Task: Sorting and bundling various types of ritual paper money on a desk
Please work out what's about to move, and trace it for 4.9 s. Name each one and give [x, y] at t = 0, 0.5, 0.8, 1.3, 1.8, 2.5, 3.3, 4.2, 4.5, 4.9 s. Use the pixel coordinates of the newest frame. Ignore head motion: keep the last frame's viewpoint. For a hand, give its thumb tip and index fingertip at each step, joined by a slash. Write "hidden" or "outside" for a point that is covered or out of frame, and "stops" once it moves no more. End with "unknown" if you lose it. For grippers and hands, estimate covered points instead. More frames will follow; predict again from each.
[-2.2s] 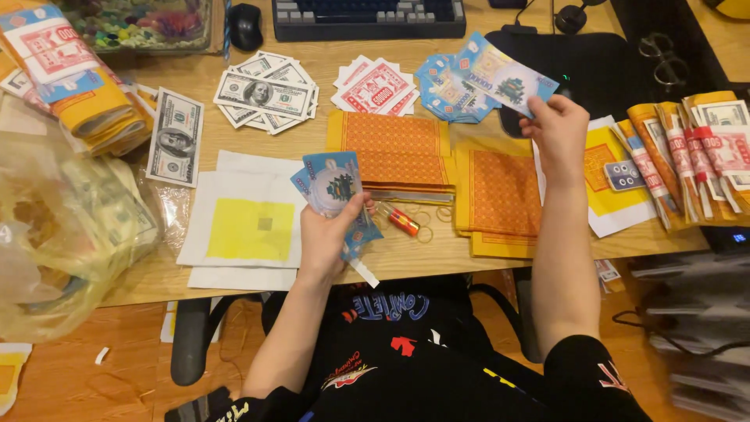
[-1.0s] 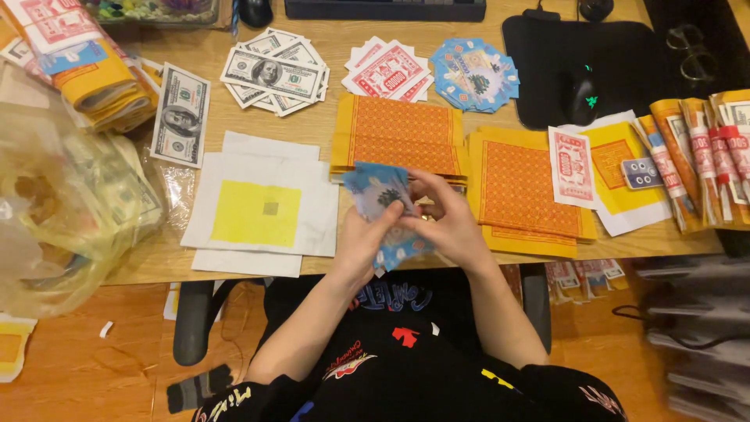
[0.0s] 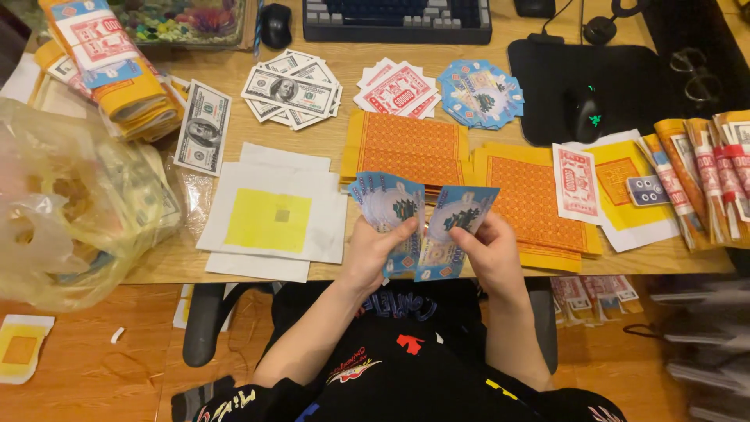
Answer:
stack of blue paper notes: [393, 220] [392, 217] [404, 219] [402, 223] [404, 219] [403, 220] [408, 227] [379, 209] [370, 208] [370, 204]
blue paper note: hidden hidden hidden hidden hidden hidden hidden [423, 222] [476, 154] [500, 86]
left hand: [417, 219]/[406, 208] [427, 224]/[411, 204] [415, 215]/[412, 211] [428, 229]/[416, 216] [422, 218]/[416, 214] [431, 227]/[423, 223] [432, 232]/[430, 217] [419, 228]/[403, 203] [386, 195]/[393, 190] [392, 198]/[390, 194]
right hand: [448, 230]/[454, 212] [429, 233]/[441, 205] [444, 215]/[449, 201] [438, 241]/[453, 210] [452, 211]/[460, 198] [448, 217]/[463, 195] [464, 239]/[468, 200] [432, 250]/[428, 241] [505, 163]/[511, 162] [524, 87]/[522, 89]

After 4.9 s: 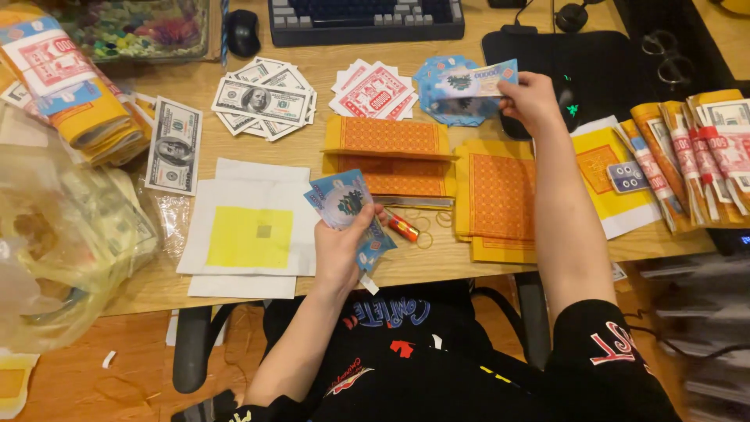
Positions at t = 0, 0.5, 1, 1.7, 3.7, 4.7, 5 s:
stack of blue paper notes: [350, 215] [357, 212] [374, 220] [437, 198] [427, 205] [222, 125] [172, 105]
blue paper note: [475, 81] [445, 87] stops
loose imitation hundred-dollar bills: [173, 145] [173, 145] [173, 145] [173, 145] [183, 100] [145, 102] [136, 102]
left hand: [372, 207]/[371, 202] [379, 204]/[366, 198] [356, 199]/[369, 227] [187, 163]/[177, 150] [213, 100]/[210, 84] unknown
right hand: [498, 82]/[497, 83] [381, 196]/[374, 177] [398, 203]/[401, 200] [447, 192]/[451, 190] [429, 193]/[438, 173] [468, 169]/[468, 156] [501, 160]/[495, 156]

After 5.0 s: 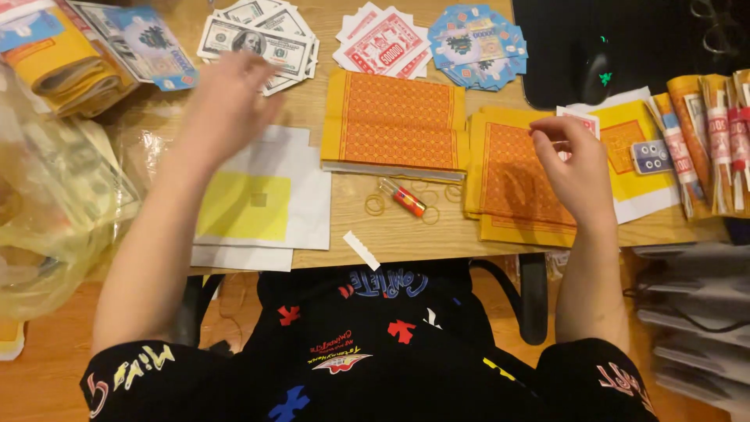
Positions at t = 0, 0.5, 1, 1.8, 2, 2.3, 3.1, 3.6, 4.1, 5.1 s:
stack of orange and gold joss paper: [395, 124] [396, 121] [398, 119] [398, 152] [398, 146] [422, 111] [469, 91] [435, 82] [434, 89] [345, 156]
imitation hundred-dollar bill: [255, 43] [255, 43] [255, 43] [255, 43] [255, 43] [255, 43] [266, 20] [377, 66] hidden hidden
left hand: [276, 94]/[275, 68] [403, 164]/[398, 152] [399, 163]/[398, 152] [381, 139]/[390, 100] [375, 138]/[364, 125] [319, 51]/[322, 40] [251, 33]/[243, 48] [373, 58]/[378, 85] [384, 79]/[409, 101] [344, 157]/[348, 139]
right hand: [535, 137]/[527, 132] [435, 94]/[435, 80] [419, 106]/[433, 99] [406, 144]/[410, 131] [408, 145]/[411, 127] [432, 123]/[425, 105] [468, 101]/[466, 76] [439, 65]/[442, 42] [426, 77]/[443, 34] [495, 65]/[477, 29]

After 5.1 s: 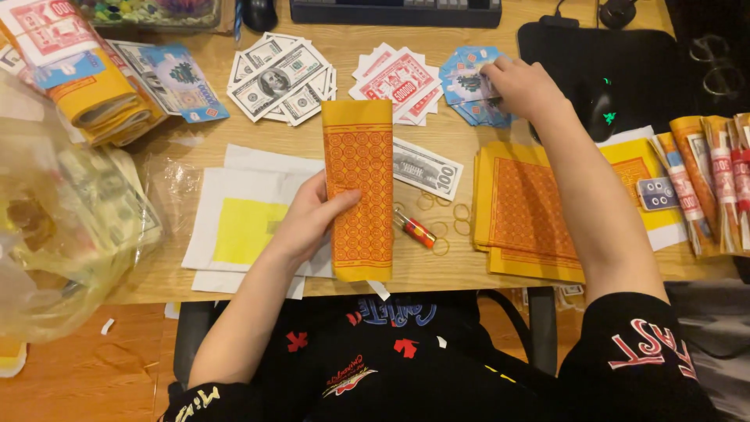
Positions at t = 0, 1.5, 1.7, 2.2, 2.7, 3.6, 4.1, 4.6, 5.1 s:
blue paper note: [483, 86] [318, 196] [317, 197] [312, 199] [310, 198] [305, 134] [338, 152] [426, 271] hidden
stack of orange and gold joss paper: [360, 190] [325, 187] [330, 192] [327, 191] [327, 191] [322, 94] [346, 105] [387, 173] [389, 184]
imitation hundred-dollar bill: hidden hidden hidden hidden hidden hidden hidden [360, 262] [381, 302]
red and white paper note: [396, 84] [390, 85] [388, 87] [381, 78] [381, 85] [320, 186] [341, 203] [452, 205] [469, 198]
left hand: [359, 193]/[364, 175] [310, 177]/[321, 170] [314, 178]/[327, 172] [312, 178]/[324, 168] [314, 178]/[324, 174] [345, 161]/[332, 144] [313, 173]/[354, 149] [399, 196]/[382, 151] [402, 208]/[387, 165]
right hand: [503, 104]/[486, 70] [419, 102]/[408, 85] [420, 108]/[395, 79] [409, 100]/[400, 81] [410, 101]/[398, 85] [354, 201]/[349, 158] [348, 225]/[346, 179] [402, 239]/[430, 180] [408, 205]/[444, 161]

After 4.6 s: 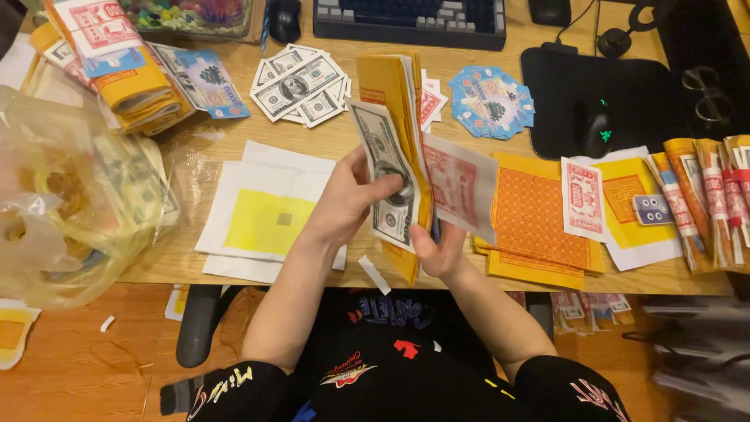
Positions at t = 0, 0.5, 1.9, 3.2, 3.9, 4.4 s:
stack of orange and gold joss paper: [398, 162] [400, 171] [406, 202] [416, 236] [421, 254] [423, 201]
imitation hundred-dollar bill: [387, 173] [399, 186] [405, 208] [409, 245] [412, 264] [413, 217]
red and white paper note: [458, 188] [473, 178] [416, 210] [422, 248] [419, 274] [419, 234]
left hand: [410, 178]/[396, 140] [411, 191]/[400, 152] [413, 198]/[401, 165] [423, 238]/[421, 227] [419, 259]/[421, 242] [421, 227]/[410, 184]
right hand: [408, 228]/[438, 172] [416, 193]/[451, 154] [430, 183]/[418, 170] [434, 233]/[435, 222] [456, 257]/[445, 267] [424, 224]/[432, 193]

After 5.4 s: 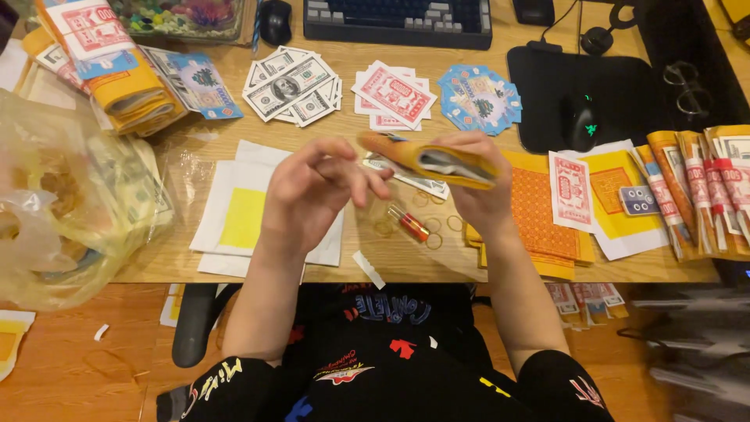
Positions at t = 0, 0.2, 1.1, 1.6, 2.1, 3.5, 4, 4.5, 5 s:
stack of orange and gold joss paper: [431, 161] [431, 136] [428, 169] [372, 168] [431, 185] outside outside stops
imitation hundred-dollar bill: [416, 162] [419, 154] [421, 184] [368, 185] [407, 193] hidden outside stops
red and white paper note: [423, 169] [426, 158] [433, 183] [391, 185] [441, 192] outside stops
red and white paper note: [572, 191] [572, 191] [572, 191] [572, 191] [572, 191] [572, 191] [572, 191] [573, 181] [573, 171]
left hand: [315, 171]/[361, 155] [341, 139]/[351, 134] [408, 166]/[412, 159] [336, 153]/[350, 138] [377, 182]/[375, 162] [321, 171]/[329, 178] [280, 185]/[288, 183] stops
right hand: [431, 162]/[441, 153] [439, 148]/[453, 137] [428, 166]/[431, 167] [397, 225]/[390, 205] [511, 201]/[460, 205] outside [590, 192]/[596, 178] [573, 196]/[576, 184] [583, 196]/[578, 198]

